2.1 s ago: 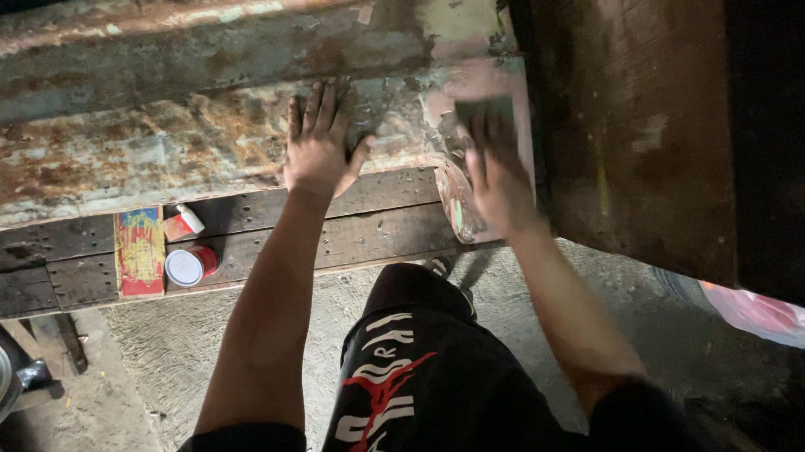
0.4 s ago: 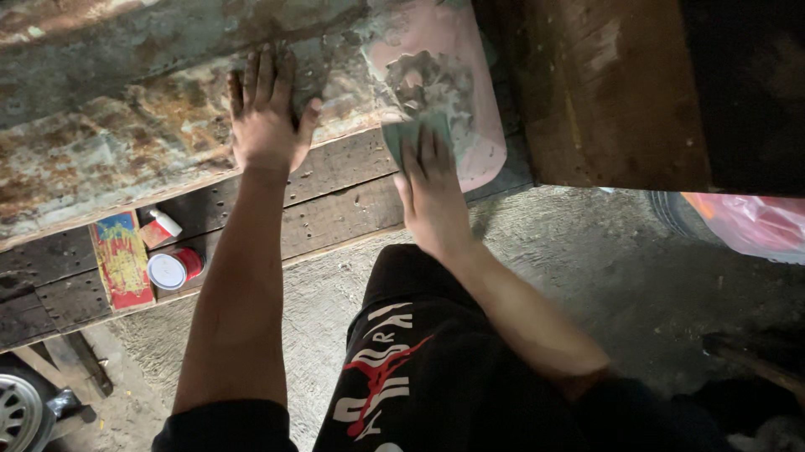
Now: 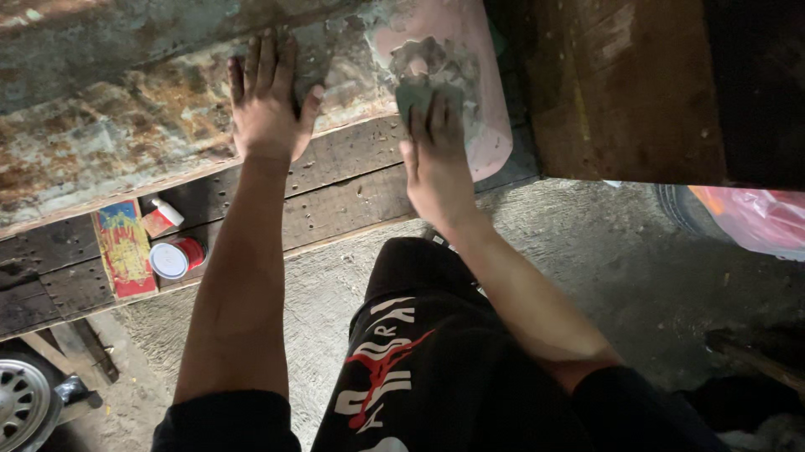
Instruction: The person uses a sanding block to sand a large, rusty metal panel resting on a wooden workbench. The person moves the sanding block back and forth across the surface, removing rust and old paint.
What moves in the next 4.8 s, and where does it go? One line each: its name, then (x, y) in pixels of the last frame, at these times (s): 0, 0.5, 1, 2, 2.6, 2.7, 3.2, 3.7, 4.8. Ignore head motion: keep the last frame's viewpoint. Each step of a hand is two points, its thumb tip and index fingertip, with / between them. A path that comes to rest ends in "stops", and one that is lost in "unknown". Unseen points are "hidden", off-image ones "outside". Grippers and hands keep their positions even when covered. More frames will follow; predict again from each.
gray-green sanding block: (429, 107) (442, 104) (463, 104) (452, 101) (427, 75) (420, 60) (446, 75) (478, 108) (477, 94)
left hand: (318, 85)/(287, 39) (319, 90)/(287, 42) (319, 87)/(288, 42) (322, 97)/(286, 46) (322, 109)/(295, 58) (323, 109)/(297, 59) (321, 106)/(296, 53) (331, 98)/(307, 44) (344, 100)/(317, 53)
right hand: (405, 139)/(418, 106) (421, 132)/(437, 99) (452, 142)/(463, 106) (450, 142)/(456, 100) (422, 115)/(432, 78) (415, 102)/(424, 65) (436, 115)/(450, 73) (461, 142)/(470, 103) (466, 129)/(471, 98)

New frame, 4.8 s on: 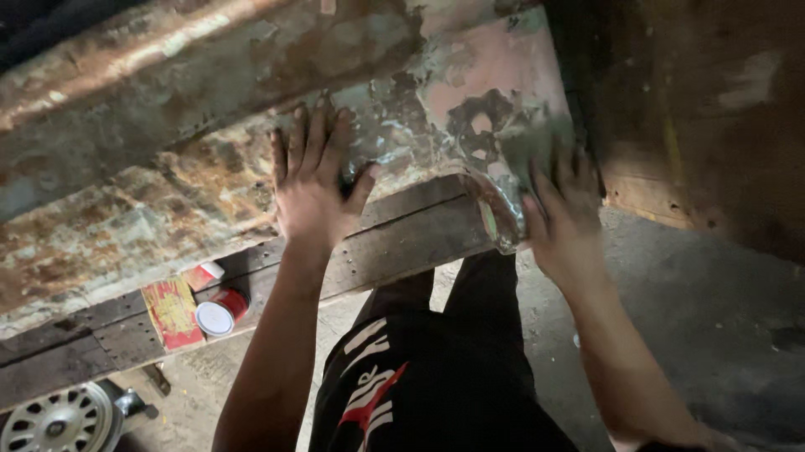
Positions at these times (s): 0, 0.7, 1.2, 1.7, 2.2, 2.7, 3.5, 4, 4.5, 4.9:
gray-green sanding block: (538, 153) (515, 112) (522, 142) (534, 159) (535, 211) (527, 225) (489, 98) (514, 112) (486, 108) (445, 147)
left hand: (375, 168)/(342, 114) (374, 166)/(344, 111) (383, 167)/(376, 126) (428, 177)/(412, 119) (433, 186)/(414, 119) (436, 186)/(416, 122) (422, 177)/(405, 121) (409, 165)/(382, 111) (414, 166)/(378, 108) (412, 163)/(376, 106)
right hand: (524, 196)/(531, 157) (500, 163)/(509, 119) (503, 196)/(516, 149) (515, 201)/(528, 154) (521, 247)/(524, 204) (519, 266)/(517, 224) (476, 149)/(480, 107) (502, 157)/(508, 108) (483, 162)/(487, 106) (441, 200)/(434, 149)

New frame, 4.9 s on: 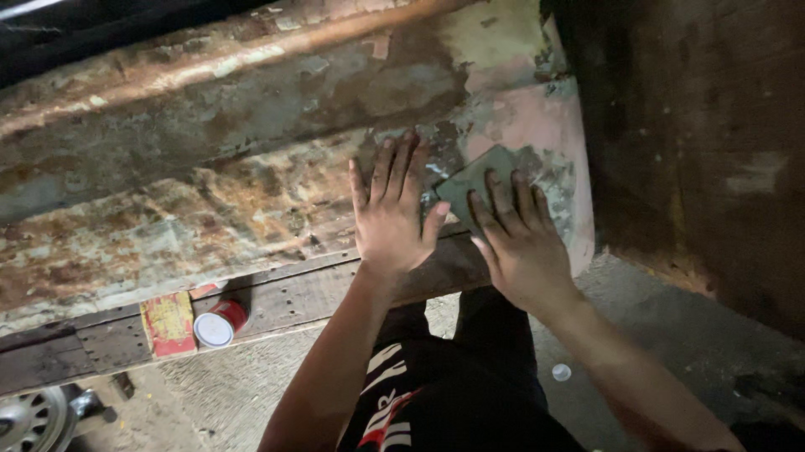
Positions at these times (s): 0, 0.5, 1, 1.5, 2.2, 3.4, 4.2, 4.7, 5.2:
gray-green sanding block: (481, 187) (530, 205) (538, 184) (493, 118) (480, 168) (485, 114) (475, 120) (507, 102) (503, 115)
left hand: (450, 200)/(418, 143) (448, 198)/(421, 141) (427, 204)/(420, 145) (426, 203)/(403, 145) (426, 207)/(404, 148) (418, 204)/(402, 148) (412, 193)/(394, 144) stops
right hand: (472, 236)/(470, 188) (521, 251)/(523, 208) (524, 219)/(531, 181) (481, 159)/(479, 129) (476, 212)/(471, 174) (470, 153)/(475, 117) (460, 169)/(468, 122) (488, 137)/(499, 95) (481, 155)/(489, 114)

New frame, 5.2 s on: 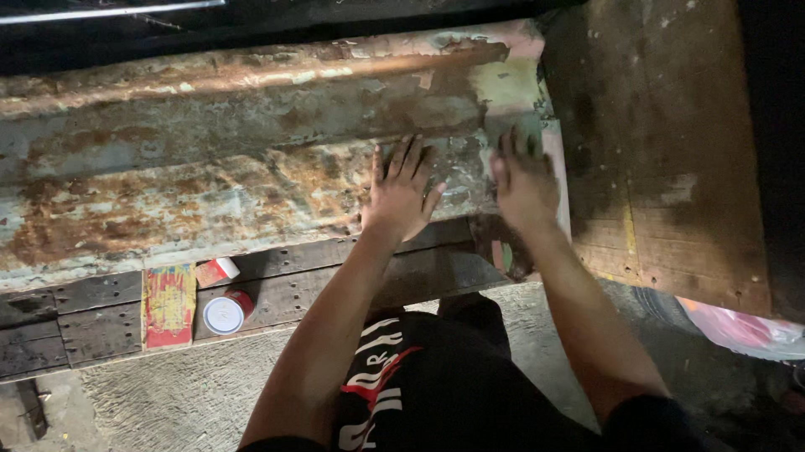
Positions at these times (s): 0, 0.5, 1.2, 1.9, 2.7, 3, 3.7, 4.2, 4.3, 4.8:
gray-green sanding block: (514, 133) (512, 155) (523, 127) (524, 132) (509, 171) (521, 156) (540, 139) (540, 143) (536, 143) (523, 149)
right hand: (497, 160)/(503, 133) (501, 186)/(507, 155) (506, 155)/(508, 132) (504, 152)/(517, 126) (493, 201)/(503, 177) (507, 178)/(517, 170) (516, 165)/(524, 155) (522, 153)/(529, 159) (514, 163)/(520, 164) (504, 148)/(508, 159)

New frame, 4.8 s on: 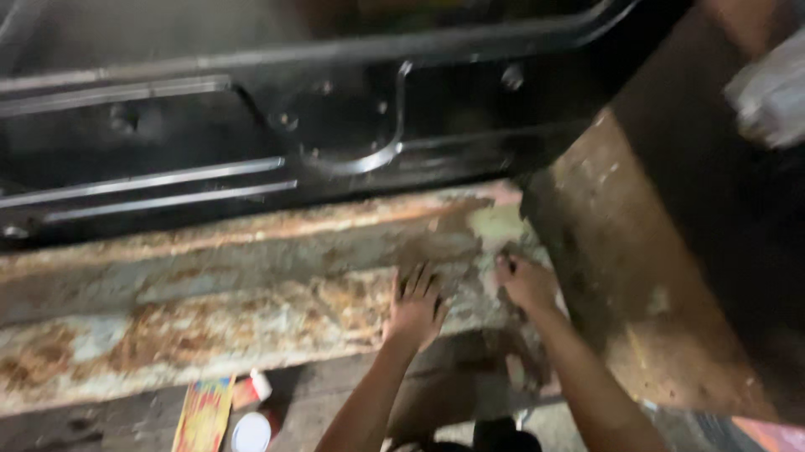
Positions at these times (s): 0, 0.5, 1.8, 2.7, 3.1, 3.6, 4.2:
gray-green sanding block: (513, 261) (505, 242) (494, 263) (508, 240) (497, 269) (510, 282) (516, 280)
right hand: (497, 261)/(504, 270) (489, 243)/(498, 253) (476, 271)/(488, 286) (491, 243)/(497, 248) (476, 279)/(485, 287) (487, 290)/(494, 298) (492, 290)/(499, 290)

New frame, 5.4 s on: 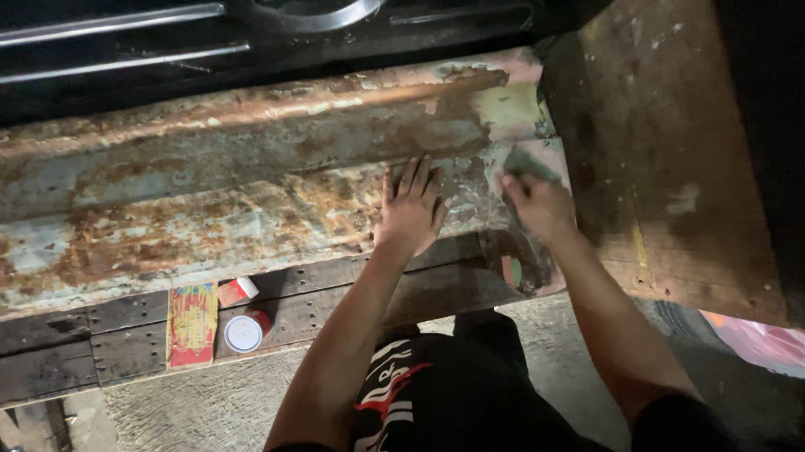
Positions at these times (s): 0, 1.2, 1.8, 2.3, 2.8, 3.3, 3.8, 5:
gray-green sanding block: (530, 168) (541, 174) (531, 193) (534, 190) (535, 178) (545, 183) (531, 175) (535, 175)
right hand: (505, 181)/(522, 182) (515, 185)/(529, 203) (511, 222)/(527, 229) (516, 206)/(526, 216) (512, 199)/(525, 212) (515, 198)/(525, 211) (501, 198)/(517, 204) (507, 188)/(515, 204)

